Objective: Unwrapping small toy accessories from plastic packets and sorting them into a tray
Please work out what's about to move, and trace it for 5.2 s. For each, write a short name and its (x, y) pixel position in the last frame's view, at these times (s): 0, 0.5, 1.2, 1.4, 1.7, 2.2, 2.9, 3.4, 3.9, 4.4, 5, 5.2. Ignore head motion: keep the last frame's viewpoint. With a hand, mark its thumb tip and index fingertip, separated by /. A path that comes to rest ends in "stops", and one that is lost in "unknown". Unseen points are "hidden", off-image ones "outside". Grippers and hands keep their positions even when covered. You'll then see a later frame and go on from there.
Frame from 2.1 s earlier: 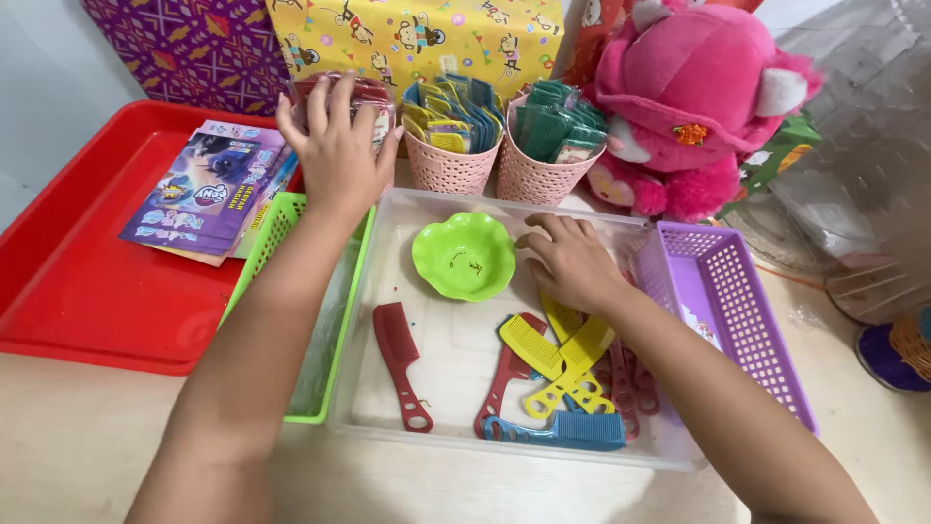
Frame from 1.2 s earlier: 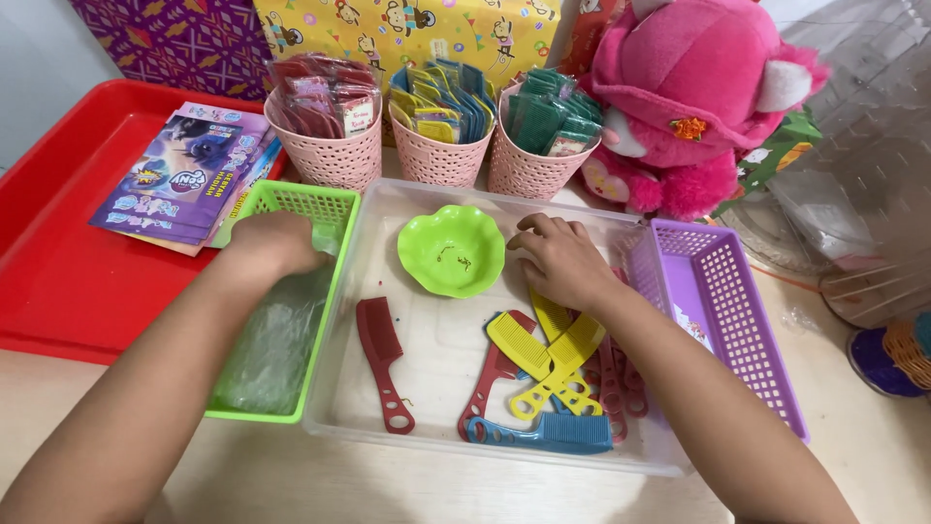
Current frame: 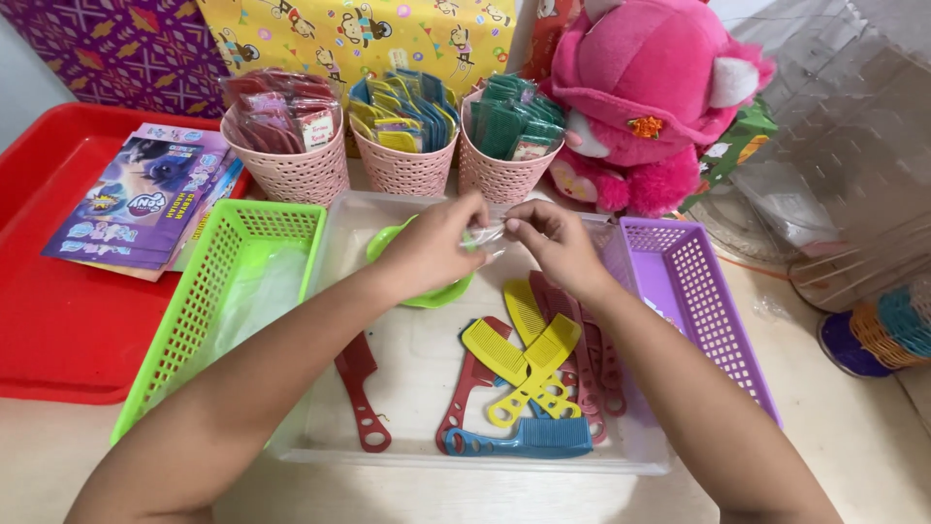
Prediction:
clear plastic sleeve: (486, 237) (505, 223) (470, 260) (472, 258) (473, 233) (481, 232) (476, 273) (451, 264) (430, 290) (430, 291) (432, 283) (432, 283)
pink plastic comb: (557, 307) (557, 307) (557, 307) (557, 307) (557, 307) (557, 307) (557, 307) (557, 307) (551, 308) (539, 246) (505, 232) (519, 179)
left hand: (484, 261)/(485, 226) (471, 248)/(445, 244) (477, 284)/(462, 263) (474, 259)/(460, 245) (457, 228)/(445, 180) (464, 219)/(460, 207) (476, 242)/(477, 244) (465, 235)/(468, 235) (471, 252)/(470, 248) (474, 253)/(475, 246) (469, 246)/(469, 238) (465, 244)/(465, 235)
right hand: (508, 223)/(501, 216) (553, 191)/(535, 185) (487, 265)/(491, 264) (496, 250)/(497, 252) (500, 240)/(497, 235) (491, 254)/(493, 237) (491, 252)/(490, 253) (531, 277)/(527, 266) (534, 287)/(523, 263) (548, 201)/(557, 175) (519, 259)/(519, 256) (538, 217)/(526, 210)

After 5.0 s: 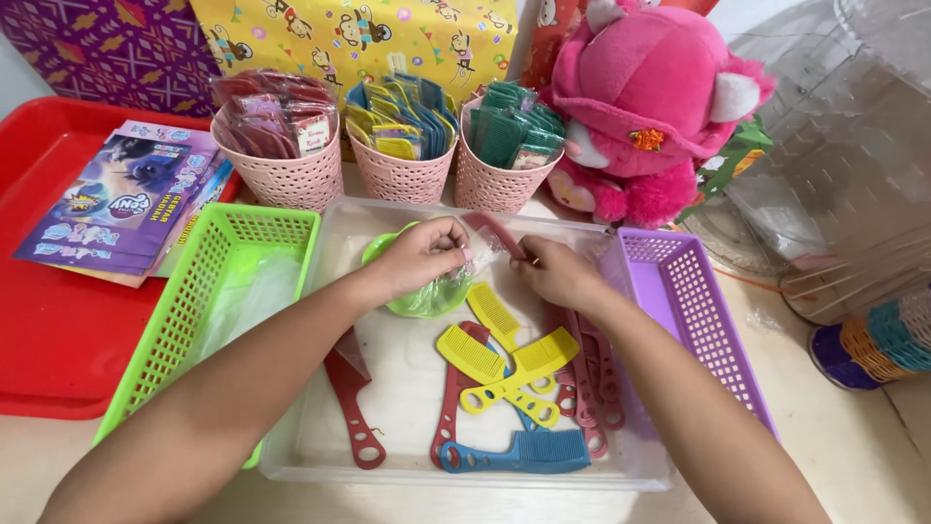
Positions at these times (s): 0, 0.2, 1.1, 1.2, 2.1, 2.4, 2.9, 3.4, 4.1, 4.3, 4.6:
clear plastic sleeve: (431, 293) (431, 292) (430, 295) (429, 296) (431, 293) (433, 292) (436, 299) (466, 250) (493, 223) stops
pink plastic comb: (509, 243) (525, 190) (570, 200) (568, 203) (549, 218) (521, 237) (487, 257) (511, 227) (511, 223) (511, 222) (501, 223)
left hand: (469, 255)/(469, 247) (465, 253)/(465, 244) (472, 263)/(472, 224) (472, 264)/(472, 224) (479, 258)/(481, 238) (481, 263)/(486, 252) (481, 263)/(485, 252) (447, 197)/(471, 218) (468, 253)/(479, 199) (478, 260)/(482, 200) (469, 248)/(474, 203)
right hand: (518, 268)/(519, 265) (539, 226)/(527, 219) (626, 188)/(639, 171) (623, 189)/(642, 171) (601, 195)/(611, 173) (571, 199)/(569, 177) (535, 218)/(533, 198) (554, 208)/(575, 183) (558, 210)/(576, 193) (560, 209)/(578, 193) (571, 203)/(567, 194)

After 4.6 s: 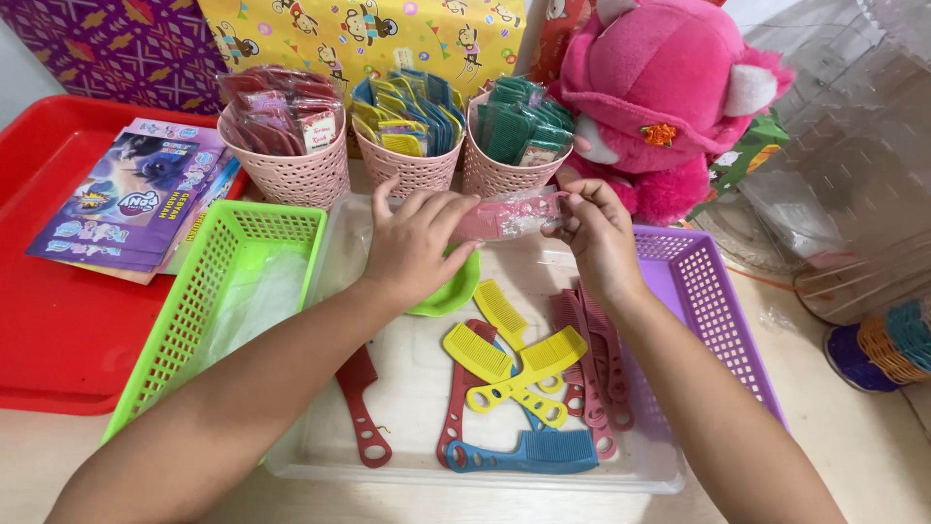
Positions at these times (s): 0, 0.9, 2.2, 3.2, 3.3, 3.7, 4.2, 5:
clear plastic sleeve: (498, 220) (502, 220) (494, 215) (514, 232) (511, 232) (511, 234) stops
pink plastic comb: (502, 218) (489, 218) (476, 219) (492, 238) (491, 237) (492, 239) (492, 241) (485, 238)
left hand: (471, 244)/(476, 199) (472, 244)/(479, 203) (455, 256)/(465, 205) (465, 270)/(478, 226) (465, 270)/(476, 227) (466, 271)/(476, 228) (466, 273)/(477, 231) (459, 266)/(473, 227)
right hand: (575, 198)/(571, 189) (569, 199)/(556, 199) (550, 207)/(543, 195) (658, 346)/(648, 306) (656, 346)/(649, 308) (668, 322)/(657, 313) (670, 302)/(662, 300) (664, 300)/(650, 284)

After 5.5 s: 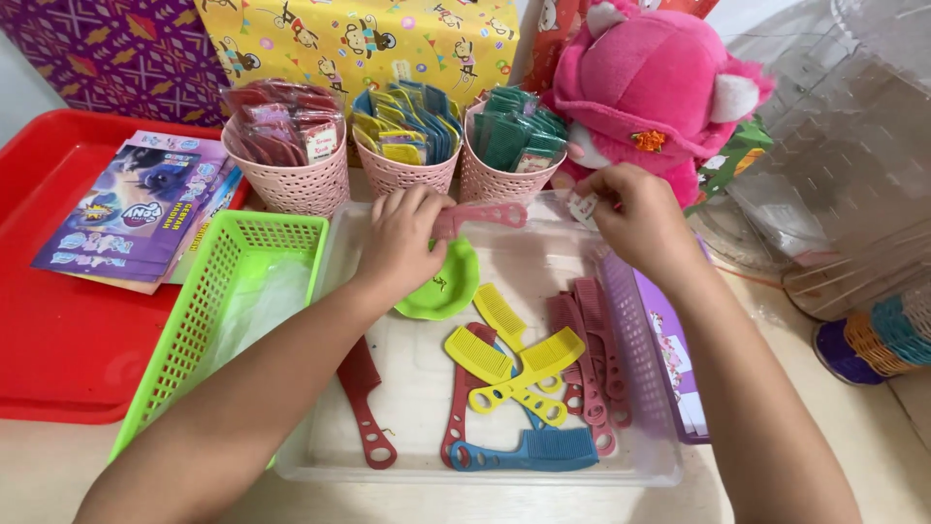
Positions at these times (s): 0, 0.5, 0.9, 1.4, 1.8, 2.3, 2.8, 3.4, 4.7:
small white printed label card: (582, 207) (579, 191) (580, 193) (569, 202) (557, 205) (548, 208) (546, 208) (539, 200) (523, 213)
right hand: (602, 204)/(583, 194) (584, 214)/(597, 166) (589, 218)/(588, 172) (587, 216)/(572, 178) (576, 212)/(597, 163) (568, 207)/(586, 178) (569, 207)/(579, 186) (576, 198)/(572, 200) (548, 212)/(552, 205)

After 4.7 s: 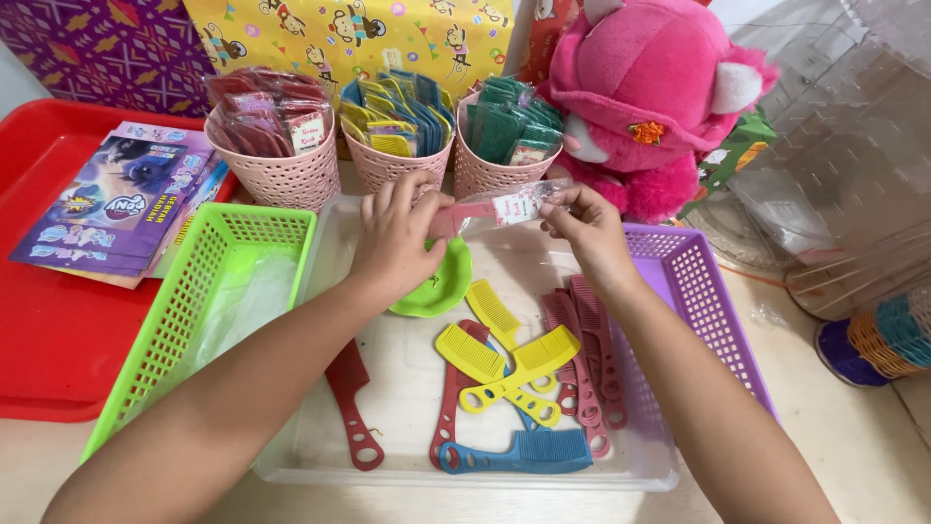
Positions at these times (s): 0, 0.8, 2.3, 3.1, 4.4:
clear plastic sleeve: (495, 210) (496, 209) (439, 225) (451, 189) (496, 245)
pink plastic comb: (468, 213) (477, 214) (438, 233) (445, 208) (488, 272)
small white printed label card: (515, 208) (514, 199) hidden (453, 192) (482, 314)
left hand: (437, 246)/(446, 205) (461, 264)/(462, 204) (466, 235)/(435, 192) (468, 235)/(436, 175) (473, 239)/(479, 238)
right hand: (541, 207)/(545, 201) (535, 185)/(539, 181) (419, 164)/(446, 178) (447, 137)/(477, 142) (498, 213)/(496, 216)

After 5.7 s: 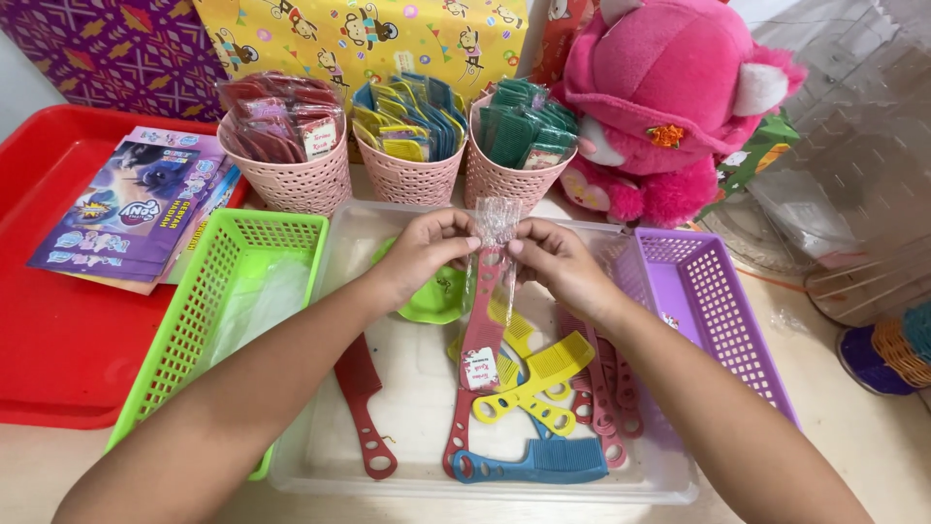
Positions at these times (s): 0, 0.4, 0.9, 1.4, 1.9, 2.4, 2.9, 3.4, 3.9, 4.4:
clear plastic sleeve: (487, 298) (488, 307) (484, 322) (484, 324) (474, 334) (472, 330) (476, 315) (473, 320) (470, 335) (466, 341)
pink plastic comb: (484, 316) (486, 323) (483, 332) (482, 336) (473, 344) (469, 341) (473, 327) (472, 329) (468, 342) (465, 349)
small white printed label card: (480, 367) (481, 376) (485, 387) (475, 393) (457, 396) (453, 395) (454, 378) (459, 380) (455, 395) (454, 401)
left hand: (478, 240)/(480, 232) (487, 252)/(490, 240) (490, 250)/(491, 248) (494, 266)/(496, 254) (498, 284)/(503, 267) (493, 284)/(494, 268) (486, 251)/(492, 248) (489, 251)/(498, 250) (494, 268)/(506, 260) (498, 272)/(503, 281)
right hand: (509, 243)/(505, 241) (507, 250)/(501, 250) (499, 264)/(495, 250) (524, 225)/(502, 226) (502, 256)/(502, 250) (548, 203)/(516, 215) (513, 254)/(504, 234) (507, 260)/(505, 241) (496, 275)/(492, 266) (498, 276)/(492, 261)

